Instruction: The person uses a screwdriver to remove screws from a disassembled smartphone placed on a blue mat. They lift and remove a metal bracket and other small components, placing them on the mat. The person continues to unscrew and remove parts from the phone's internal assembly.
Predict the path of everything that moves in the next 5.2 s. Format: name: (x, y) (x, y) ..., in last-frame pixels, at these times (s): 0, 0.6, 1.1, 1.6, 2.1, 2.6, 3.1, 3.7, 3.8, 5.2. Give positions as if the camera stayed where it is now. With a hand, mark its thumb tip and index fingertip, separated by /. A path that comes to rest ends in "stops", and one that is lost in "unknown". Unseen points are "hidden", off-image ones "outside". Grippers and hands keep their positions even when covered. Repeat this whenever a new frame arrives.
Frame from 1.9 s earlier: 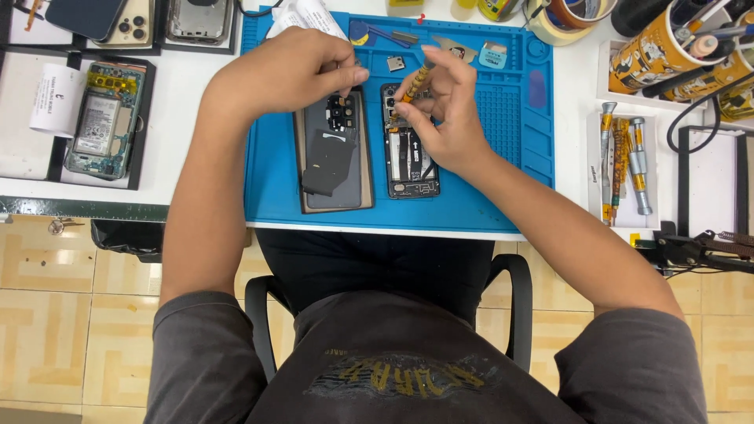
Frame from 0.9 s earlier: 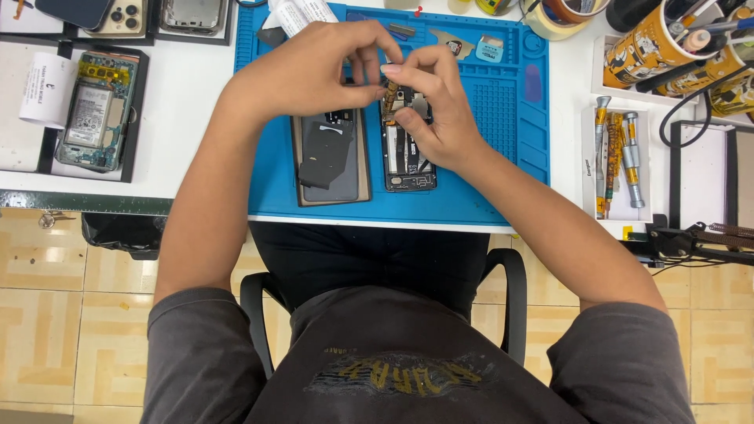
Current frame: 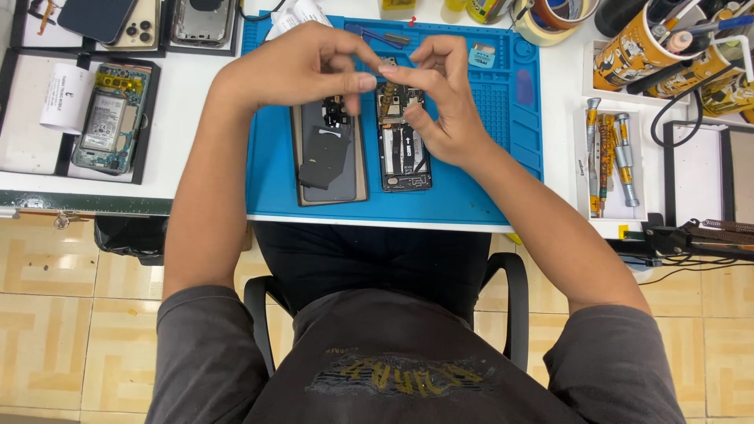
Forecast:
yellow patterned screwdriver: (388, 97) (388, 94) (387, 97) (387, 94) (386, 93) (409, 71) (448, 42) (460, 40) (445, 44) (419, 73)
left hand: (373, 88)/(391, 71) (374, 54)/(404, 6) (381, 62)/(407, 29) (356, 54)/(385, 40) (359, 80)/(371, 68) (381, 122)/(371, 111) (356, 142)/(354, 140) (370, 130)/(362, 124) (378, 122)/(368, 117) (390, 72)/(391, 68)
right hand: (412, 109)/(386, 72) (411, 103)/(393, 67) (399, 104)/(390, 71) (384, 112)/(382, 70) (384, 114)/(386, 66) (396, 96)/(425, 35) (436, 57)/(482, 8) (450, 49)/(491, 2) (427, 67)/(470, 11) (403, 97)/(421, 45)

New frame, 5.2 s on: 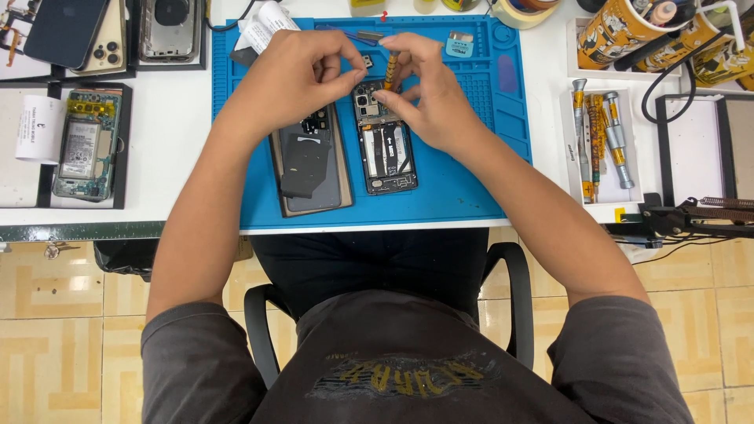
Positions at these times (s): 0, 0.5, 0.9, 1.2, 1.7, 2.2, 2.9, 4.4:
yellow patterned screwdriver: (390, 72) (418, 42) (401, 53) (398, 52) (382, 71) stops
left hand: (360, 74)/(361, 70) (366, 105)/(359, 69) (365, 124)/(357, 65) (365, 122)/(357, 69) (382, 106)/(377, 56) (393, 90)/(395, 44) (395, 86)/(383, 75) (340, 28)/(375, 22)
right hand: (378, 97)/(388, 44) (402, 60)/(438, 2) (387, 75)/(411, 20) (386, 75)/(405, 25) (379, 89)/(378, 49) (395, 76)/(381, 58) (389, 76)/(377, 56) (383, 86)/(375, 49)

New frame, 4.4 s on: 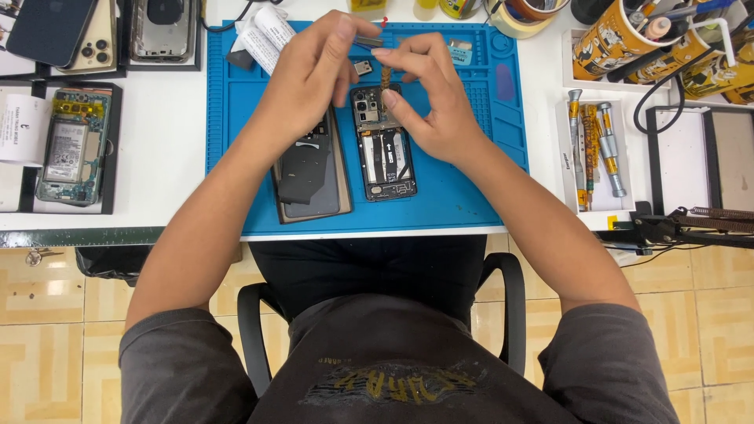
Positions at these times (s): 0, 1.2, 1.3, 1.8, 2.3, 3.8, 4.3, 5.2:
yellow patterned screwdriver: (385, 79) (420, 50) (428, 45) (430, 41) (428, 43) (395, 63) (397, 75) (397, 72)
left hand: (347, 34)/(380, 28) (383, 117)/(379, 111) (378, 117)/(377, 112) (323, 153)/(325, 146) (385, 143)/(373, 71) (382, 132)/(377, 69) (384, 77)/(389, 12) (362, 46)/outside
right hand: (385, 92)/(379, 55) (402, 72)/(448, 13) (408, 67)/(455, 9) (416, 54)/outside (412, 57)/(451, 5) (386, 81)/(398, 35) (407, 71)/(397, 48) (405, 75)/(395, 48)

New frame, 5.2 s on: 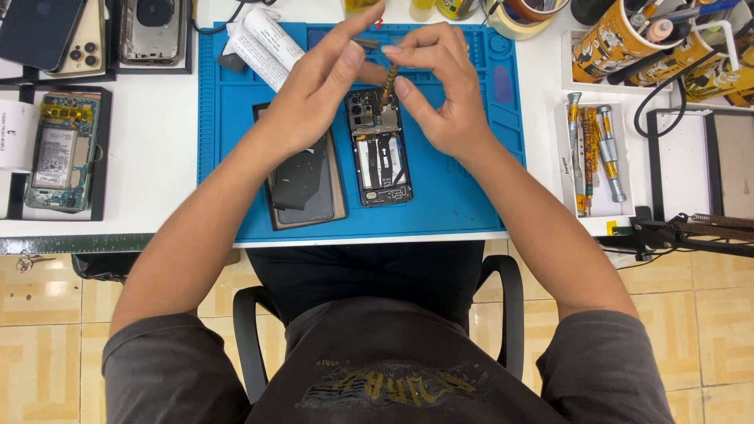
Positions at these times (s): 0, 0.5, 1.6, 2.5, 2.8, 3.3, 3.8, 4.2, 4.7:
yellow patterned screwdriver: (390, 80) (385, 81) (409, 52) (399, 59) (414, 50) (436, 53) (439, 59) (434, 75) (419, 98)
left hand: (352, 55)/(374, 6) (353, 49)/(372, 23) (350, 62)/(359, 64) (350, 66)/(356, 59) (375, 108)/(372, 76) (311, 155)/(306, 150) (352, 147)/(341, 127) (358, 139)/(351, 126) (354, 134)/(351, 125)
right hand: (398, 83)/(387, 56) (390, 88)/(383, 59) (395, 70)/(426, 10) (390, 76)/(412, 17) (402, 68)/(435, 11) (434, 66)/(430, 10) (428, 65)/(423, 22) (418, 83)/(407, 46) (395, 130)/(393, 88)

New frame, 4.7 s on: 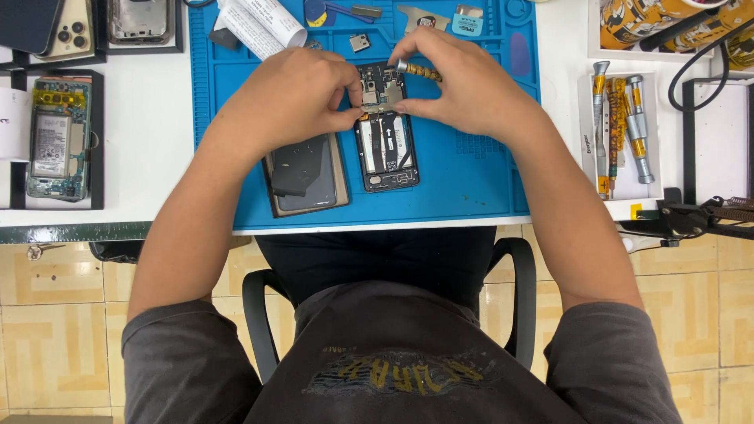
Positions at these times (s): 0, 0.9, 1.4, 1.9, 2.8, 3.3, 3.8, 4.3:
yellow patterned screwdriver: (424, 73) (414, 85) (414, 90) (411, 93) (457, 49) (446, 69) (468, 30) (424, 84)
silver metal bracket: (390, 98) (385, 103) (385, 103) (385, 104) (407, 64) (398, 89) (297, 56) (306, 164)
left hand: (354, 114)/(351, 104) (352, 109)/(349, 103) (364, 118)/(355, 95) (364, 113)/(357, 101) (373, 54)/(376, 53) (380, 84)/(382, 75) (286, 62)/(278, 57) (306, 183)/(305, 165)
right hand: (398, 109)/(395, 62) (399, 109)/(395, 72) (399, 107)/(401, 79) (405, 102)/(397, 86) (422, 45)/(419, 47) (409, 71)/(402, 64) (433, 22)/(421, 32) (398, 100)/(399, 92)

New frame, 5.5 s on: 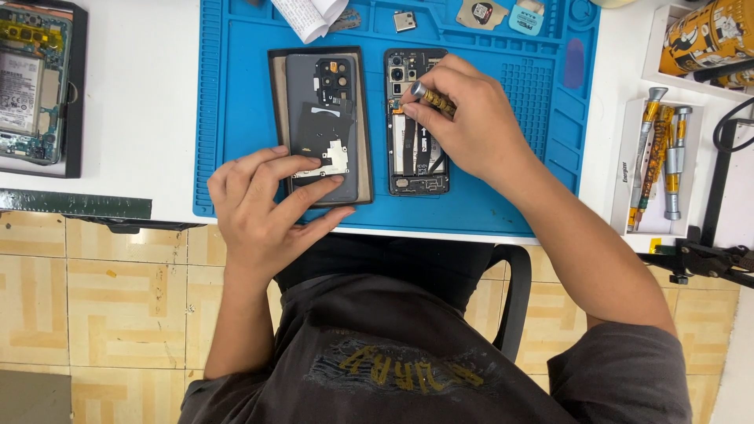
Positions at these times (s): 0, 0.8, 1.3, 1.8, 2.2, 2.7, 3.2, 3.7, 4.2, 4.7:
yellow patterned screwdriver: (438, 101) (545, 26) (557, 27) (520, 15) (507, 18) (499, 18) (487, 32) (481, 48) (489, 50) (479, 43)
left hand: (356, 200)/(333, 179) (353, 216)/(334, 181) (411, 136)/outside (415, 138)/(466, 5) (413, 139)/(459, 10) (413, 143)/(463, 7) (415, 141)/(460, 5) (454, 40)/outside outside outside
right hand: (408, 107)/(410, 97) (534, 12)/outside (534, 37)/(542, 16) (498, 24)/outside (480, 35)/outside (467, 39)/outside (460, 49)/outside (493, 43)/outside (530, 38)/outside (509, 39)/outside

